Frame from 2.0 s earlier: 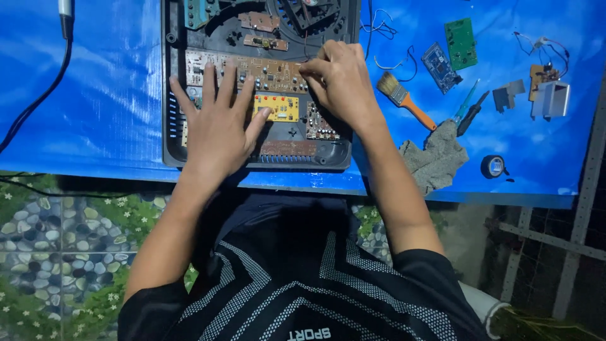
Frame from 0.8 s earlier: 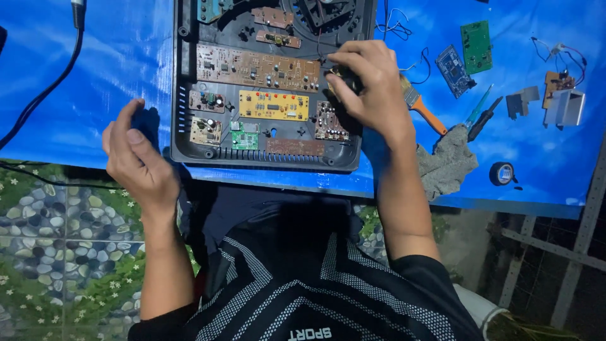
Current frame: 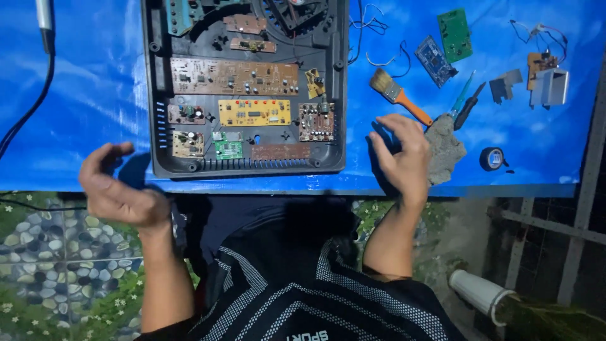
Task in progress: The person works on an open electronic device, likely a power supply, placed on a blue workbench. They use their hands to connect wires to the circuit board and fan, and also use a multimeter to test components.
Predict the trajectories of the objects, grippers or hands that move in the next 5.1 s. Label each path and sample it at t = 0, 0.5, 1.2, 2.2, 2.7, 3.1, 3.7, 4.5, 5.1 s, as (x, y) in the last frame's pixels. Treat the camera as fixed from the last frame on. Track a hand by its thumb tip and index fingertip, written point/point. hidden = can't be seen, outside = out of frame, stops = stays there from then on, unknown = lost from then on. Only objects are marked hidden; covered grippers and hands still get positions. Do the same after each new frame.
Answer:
thin red and black fan wire: (292, 45) (292, 45) (293, 41) (296, 42) (297, 46) (287, 47) (265, 27) (309, 45) (303, 48)
left hand: (98, 174)/(107, 143) (130, 155)/(131, 134) (261, 120)/(236, 74) (277, 117)/(258, 79) (277, 119)/(258, 79) (275, 119)/(258, 79) (276, 120)/(258, 79) (276, 119)/(257, 78) (301, 123)/(294, 85)
right hand: (371, 137)/(378, 119) (350, 105)/(353, 85) (300, 56)/(302, 50) (305, 48)/(305, 32) (306, 56)/(298, 40) (292, 56)/(286, 45) (270, 24)/(270, 15) (320, 55)/(315, 48) (323, 94)/(317, 79)

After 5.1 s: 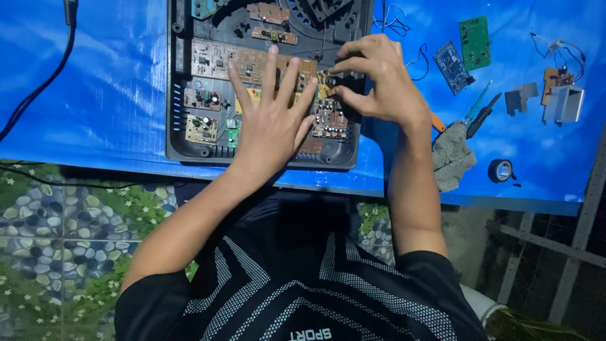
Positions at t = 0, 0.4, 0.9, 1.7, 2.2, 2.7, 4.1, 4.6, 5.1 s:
left hand: (315, 116)/(312, 77) (329, 120)/(323, 81) (339, 118)/(323, 77) stops
right hand: (340, 89)/(335, 73) (341, 85)/(343, 77) (330, 46)/(339, 42) (340, 47)/(341, 38) (345, 50)/(342, 39) (348, 51)/(342, 39) (348, 54)/(347, 37) (344, 54)/(345, 39) (340, 58)/(342, 44)

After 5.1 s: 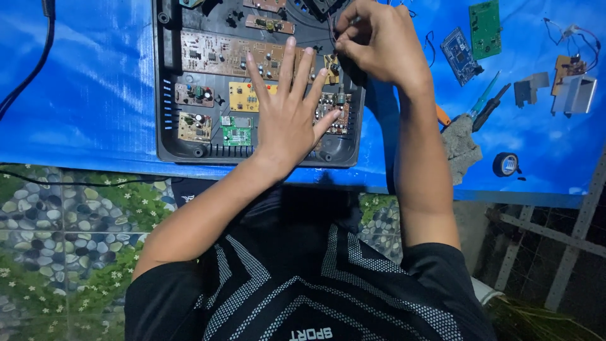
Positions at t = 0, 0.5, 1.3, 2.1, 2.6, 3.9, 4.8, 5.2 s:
right hand: (342, 45)/(344, 30) (344, 53)/(338, 40) (344, 57)/(339, 49) (350, 49)/(349, 43) (350, 52)/(345, 49) (341, 55)/(336, 49) (340, 75)/(339, 52) (336, 79)/(339, 49)

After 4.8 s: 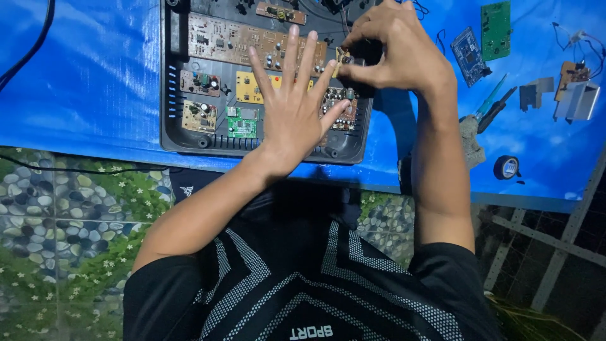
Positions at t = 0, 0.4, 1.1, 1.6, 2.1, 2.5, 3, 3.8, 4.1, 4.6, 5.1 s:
right hand: (349, 68)/(350, 44) (344, 73)/(350, 41) (358, 38)/(353, 30) (329, 39)/(325, 32) (352, 40)/(347, 29) (338, 46)/(335, 37) (339, 48)/(336, 36) (330, 44)/(325, 38) (326, 40)/(326, 38) (327, 46)/(323, 38) (322, 48)/(319, 40)

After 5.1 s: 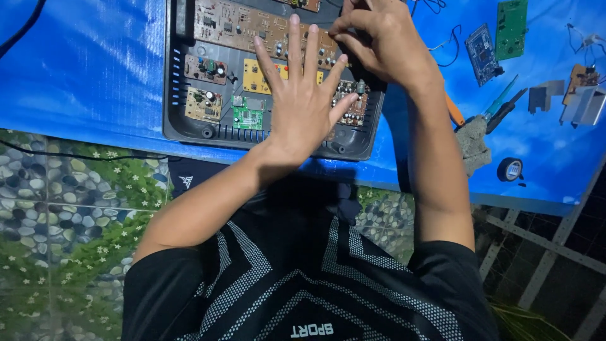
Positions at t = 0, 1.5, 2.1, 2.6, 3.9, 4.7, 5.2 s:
right hand: (337, 37)/(335, 29) (334, 29)/(341, 24) (335, 25)/(341, 22) (337, 27)/(339, 27) (349, 26)/(335, 19) (341, 29)/(338, 27) (338, 29)/(333, 19)

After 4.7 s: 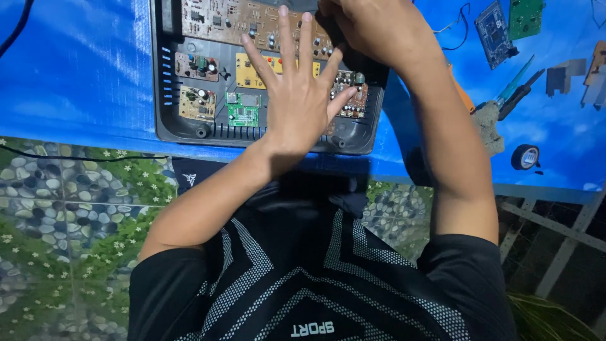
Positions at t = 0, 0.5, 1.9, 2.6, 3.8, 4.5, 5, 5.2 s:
left hand: (358, 84)/(338, 45) (348, 80)/(343, 43) (321, 52)/(317, 60) (324, 47)/(325, 35) (323, 53)/(326, 35) (322, 45)/(323, 38) (323, 45)/(324, 42) (321, 48)/(323, 45)
right hand: (338, 13)/(334, 11) (333, 13)/(328, 3) (338, 7)/outside (346, 13)/(342, 3) (341, 10)/outside (339, 22)/(331, 1) stops

